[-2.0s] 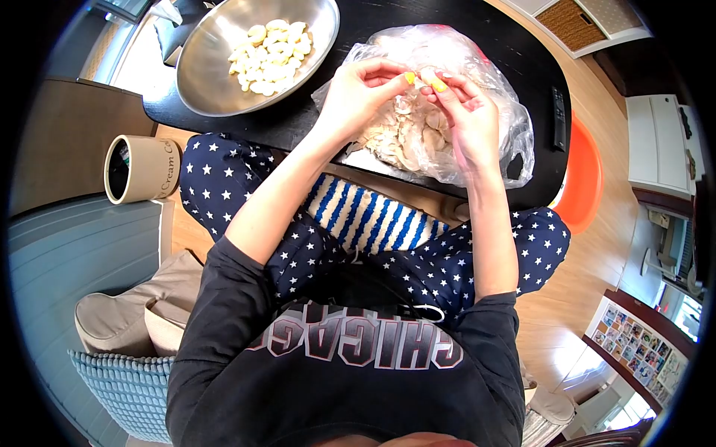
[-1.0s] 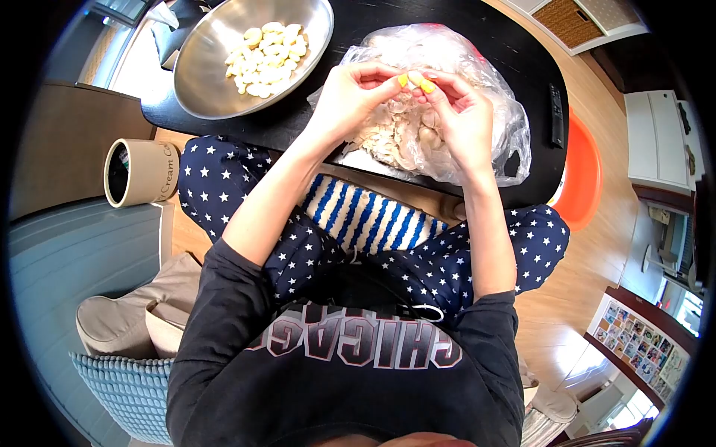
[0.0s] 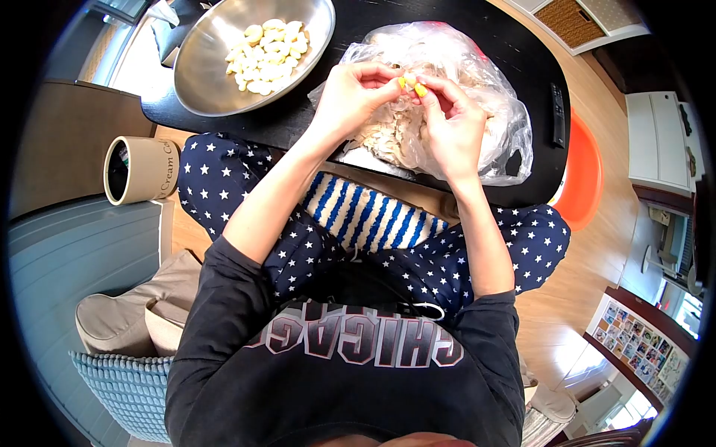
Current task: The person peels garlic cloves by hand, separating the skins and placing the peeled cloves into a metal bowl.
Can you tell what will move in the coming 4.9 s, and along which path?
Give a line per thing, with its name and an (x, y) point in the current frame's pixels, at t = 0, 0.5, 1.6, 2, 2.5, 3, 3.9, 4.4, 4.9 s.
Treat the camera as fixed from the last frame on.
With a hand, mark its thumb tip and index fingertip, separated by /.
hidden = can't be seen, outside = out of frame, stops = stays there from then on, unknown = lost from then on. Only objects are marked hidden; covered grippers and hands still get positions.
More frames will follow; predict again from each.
right hand: (422, 91)/(418, 76) (425, 87)/(419, 74) (424, 89)/(422, 72) (429, 84)/(424, 69) (423, 91)/(419, 76) (430, 85)/(421, 68) (426, 88)/(424, 71) (434, 81)/(429, 68) (429, 84)/(426, 69)

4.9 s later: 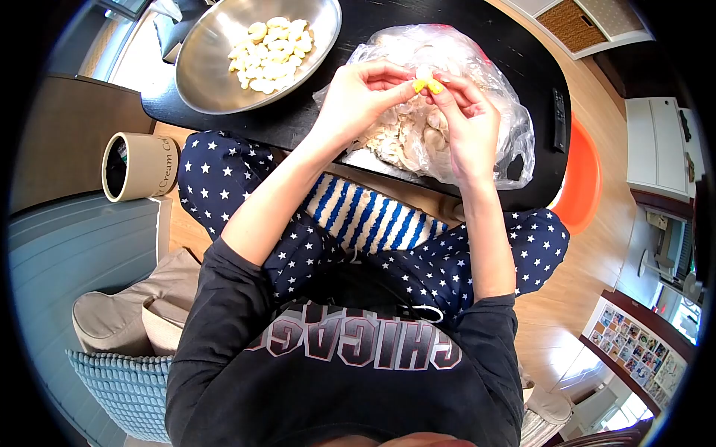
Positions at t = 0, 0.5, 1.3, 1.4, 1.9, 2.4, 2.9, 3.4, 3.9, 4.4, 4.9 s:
garlic clove: (424, 75) (412, 78) (439, 76) (437, 77) (424, 80) (423, 81) (444, 78) (432, 76) (426, 79) (423, 81) (429, 81)
right hand: (436, 88)/(433, 73) (424, 95)/(421, 80) (448, 85)/(441, 66) (446, 85)/(439, 66) (432, 91)/(426, 72) (432, 89)/(424, 70) (456, 85)/(449, 66) (445, 85)/(445, 72) (439, 95)/(441, 81) (434, 98)/(436, 84) (437, 93)/(442, 81)

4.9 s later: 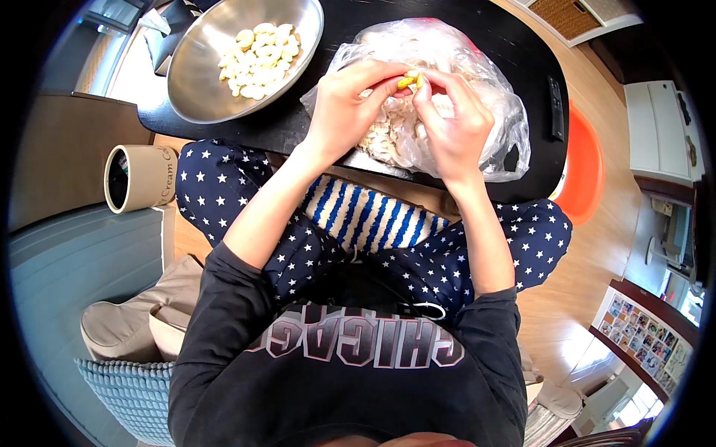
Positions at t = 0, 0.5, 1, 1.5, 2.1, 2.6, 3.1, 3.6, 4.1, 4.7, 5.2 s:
garlic clove: (412, 75) (392, 60) (397, 70) (401, 73) (280, 21) hidden hidden hidden hidden hidden hidden
left hand: (395, 83)/(405, 67) (376, 57)/(389, 50) (393, 75)/(396, 63) (400, 83)/(382, 52) (280, 28)/(273, 19) (278, 15)/(286, 11) (397, 88)/(398, 83) (416, 90)/(415, 68) (403, 83)/(407, 67) (397, 78)/(416, 54) (408, 88)/(420, 62)
right hand: (421, 87)/(424, 74) (434, 80)/(438, 74) (435, 89)/(426, 83) (441, 86)/(438, 75) (435, 89)/(431, 77) (447, 80)/(446, 71) (430, 89)/(424, 78) (457, 69)/(414, 78) (460, 70)/(422, 81) (440, 90)/(435, 62) (482, 69)/(451, 53)

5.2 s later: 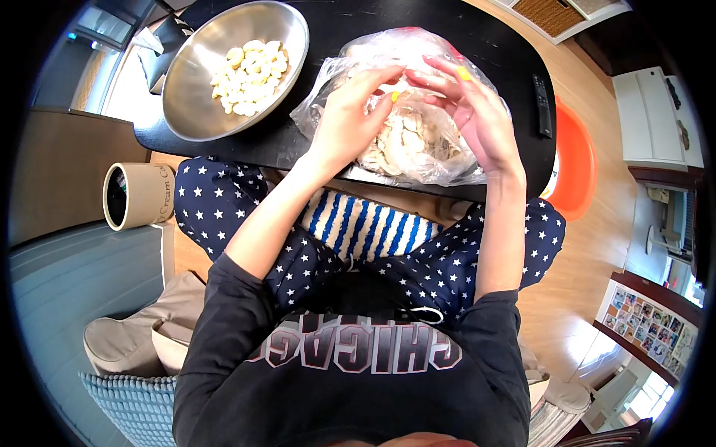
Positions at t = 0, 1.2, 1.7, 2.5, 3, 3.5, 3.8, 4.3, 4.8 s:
garlic clove: hidden hidden hidden hidden (408, 100) (405, 102) (403, 93) (419, 98) (378, 83)
left hand: (391, 98)/(401, 72) (388, 109)/(401, 71) (387, 110)/(399, 86) (400, 131)/(408, 98) (398, 113)/(399, 96) (401, 105)/(405, 96) (399, 103)/(400, 102) (412, 110)/(405, 102) (370, 77)/(382, 88)
right hand: (461, 73)/(431, 61) (426, 124)/(424, 111) (416, 122)/(418, 109) (418, 116)/(418, 113) (418, 104)/(413, 93) (413, 103)/(410, 92) (408, 103)/(411, 96) (426, 93)/(418, 92) (428, 118)/(424, 108)

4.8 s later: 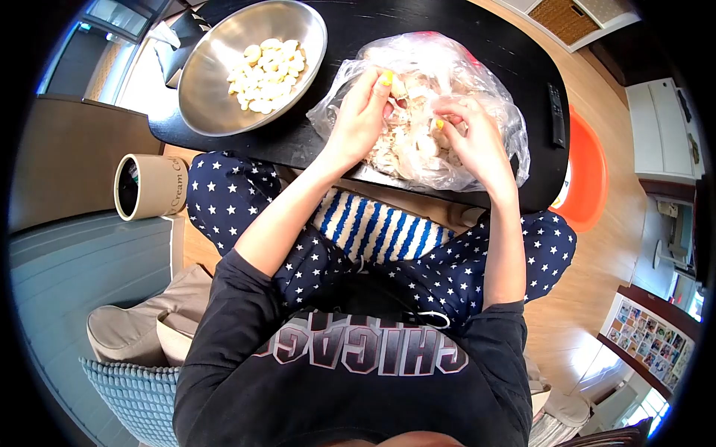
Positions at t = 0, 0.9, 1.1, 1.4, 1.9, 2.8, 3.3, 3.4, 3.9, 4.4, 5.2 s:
garlic clove: (396, 86) (415, 96) (414, 92) (401, 83) (402, 85) (403, 100) (402, 103) (403, 103) (406, 104) (405, 99) (405, 98)
left hand: (387, 80)/(399, 92) (401, 93)/(418, 94) (394, 88)/(416, 91) (383, 81)/(397, 76) (385, 85)/(393, 75) (396, 94)/(409, 89) stops
right hand: (444, 124)/(440, 113) (427, 108)/(430, 97) (428, 106)/(432, 97) (436, 95)/(434, 89) (434, 94)/(432, 81) (421, 98)/(416, 86) (416, 99)/(413, 84) (417, 98)/(414, 86) (417, 98)/(418, 85) (416, 106)/(419, 90) (401, 107)/(413, 95)

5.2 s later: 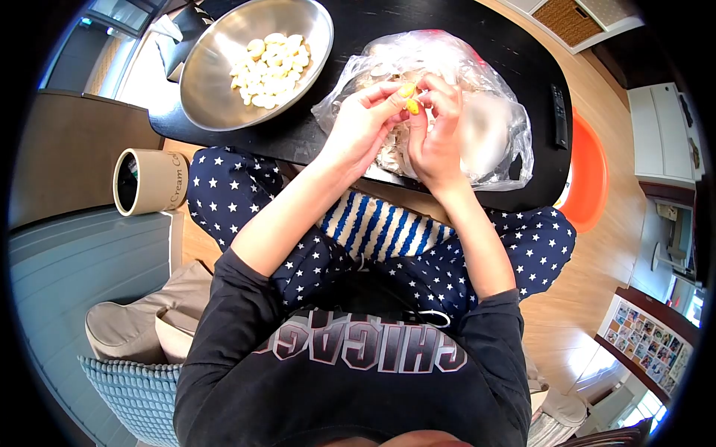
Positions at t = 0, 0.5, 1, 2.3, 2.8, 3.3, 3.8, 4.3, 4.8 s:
garlic clove: (412, 95) (411, 101) (413, 102) (404, 100) (409, 93) (400, 89) (380, 75) (402, 92) (382, 74)
left hand: (402, 94)/(413, 86) (402, 103)/(412, 92) (400, 106)/(416, 95) (401, 96)/(412, 89) (400, 93)/(413, 87) (388, 83)/(402, 80) (365, 73)/(378, 69) (393, 89)/(407, 88) (370, 76)/(382, 70)
right hand: (408, 104)/(421, 93) (396, 106)/(422, 88) (394, 112)/(423, 93) (413, 98)/(419, 85) (421, 97)/(429, 84) (406, 109)/(413, 98) (417, 98)/(416, 88) stops

